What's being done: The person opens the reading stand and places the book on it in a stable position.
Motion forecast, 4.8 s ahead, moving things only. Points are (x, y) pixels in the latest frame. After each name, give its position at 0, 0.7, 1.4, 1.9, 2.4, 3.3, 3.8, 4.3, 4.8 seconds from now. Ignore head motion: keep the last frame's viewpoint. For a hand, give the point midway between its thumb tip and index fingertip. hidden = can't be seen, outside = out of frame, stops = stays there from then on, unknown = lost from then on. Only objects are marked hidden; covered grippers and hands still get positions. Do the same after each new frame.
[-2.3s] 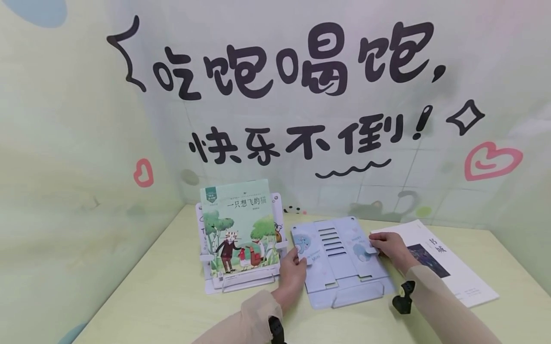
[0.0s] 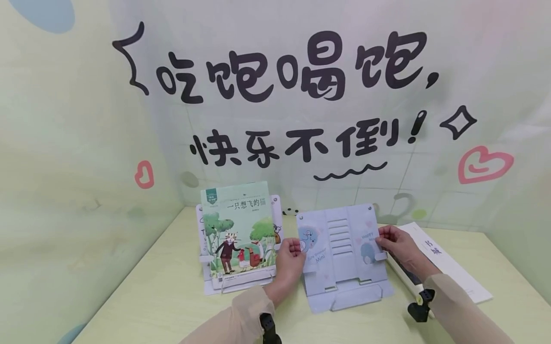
light blue reading stand: (343, 253) (339, 251) (339, 252) (340, 254) (340, 255) (351, 271) (355, 281) (355, 289) (349, 288)
left hand: (294, 248) (293, 211) (350, 206) (354, 211) (357, 215) (374, 235) (380, 247) (380, 259) (366, 263)
right hand: (368, 236) (368, 237) (372, 243) (373, 248) (383, 244) (382, 249) (383, 253) (384, 257) (384, 266)

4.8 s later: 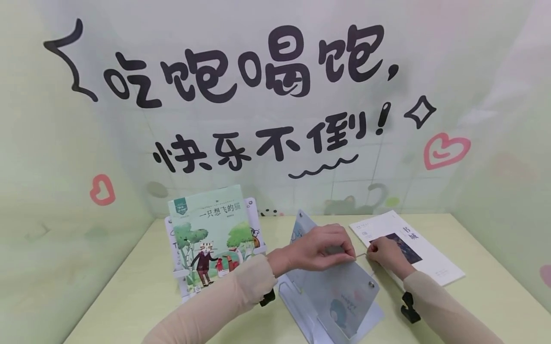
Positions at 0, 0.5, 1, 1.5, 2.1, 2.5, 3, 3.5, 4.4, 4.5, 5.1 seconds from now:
light blue reading stand: (330, 283) (326, 282) (316, 270) (305, 266) (303, 266) (305, 265) (305, 268) (306, 270) (309, 271) stops
left hand: (343, 260) (338, 257) (320, 239) (304, 234) (301, 234) (305, 234) (309, 236) (313, 241) (321, 242) stops
right hand: (362, 255) (368, 257) (368, 257) (347, 247) (333, 278) (331, 281) (329, 284) (326, 288) stops

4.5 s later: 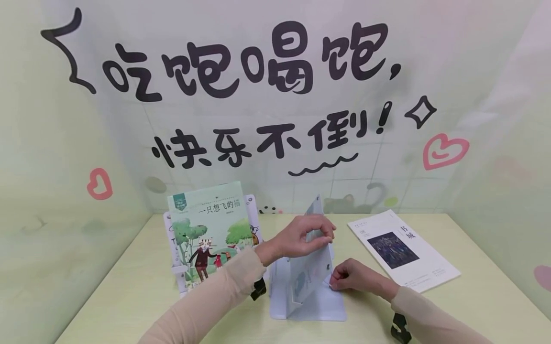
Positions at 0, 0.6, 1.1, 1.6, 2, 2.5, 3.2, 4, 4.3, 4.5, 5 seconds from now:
light blue reading stand: (309, 269) (310, 269) (310, 266) (309, 264) (309, 263) (310, 263) (322, 249) (314, 231) (313, 229) stops
left hand: (322, 240) (325, 241) (324, 233) (299, 206) (300, 210) (302, 212) (285, 210) (269, 220) stops
right hand: (324, 286) (324, 286) (329, 288) (314, 300) (310, 291) (308, 288) (354, 258) (344, 213) (341, 208) (339, 206) (338, 204)

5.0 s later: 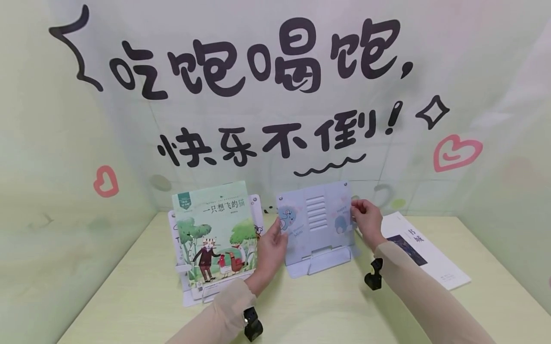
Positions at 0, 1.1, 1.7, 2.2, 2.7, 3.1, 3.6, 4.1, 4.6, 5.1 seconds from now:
white book with dark cover picture: (418, 250) (418, 250) (411, 257) (410, 256) (406, 258) (409, 260) (415, 258) (415, 256) (395, 231) (351, 204)
left hand: (276, 223) (274, 224) (344, 258) (366, 273) (369, 270) (377, 268) (382, 272) (379, 270) (356, 251) (314, 221)
right hand: (344, 205) (348, 208) (424, 241) (428, 256) (427, 263) (430, 268) (430, 269) (429, 267) (415, 235) (374, 201)

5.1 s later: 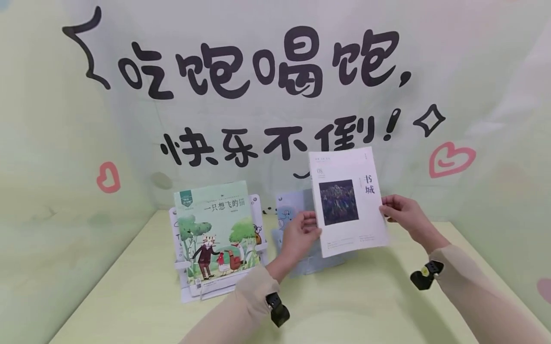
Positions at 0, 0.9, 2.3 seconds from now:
white book with dark cover picture: (349, 201) (319, 190) (315, 216)
left hand: (312, 222) (283, 211) (281, 232)
right hand: (371, 205) (340, 195) (336, 217)

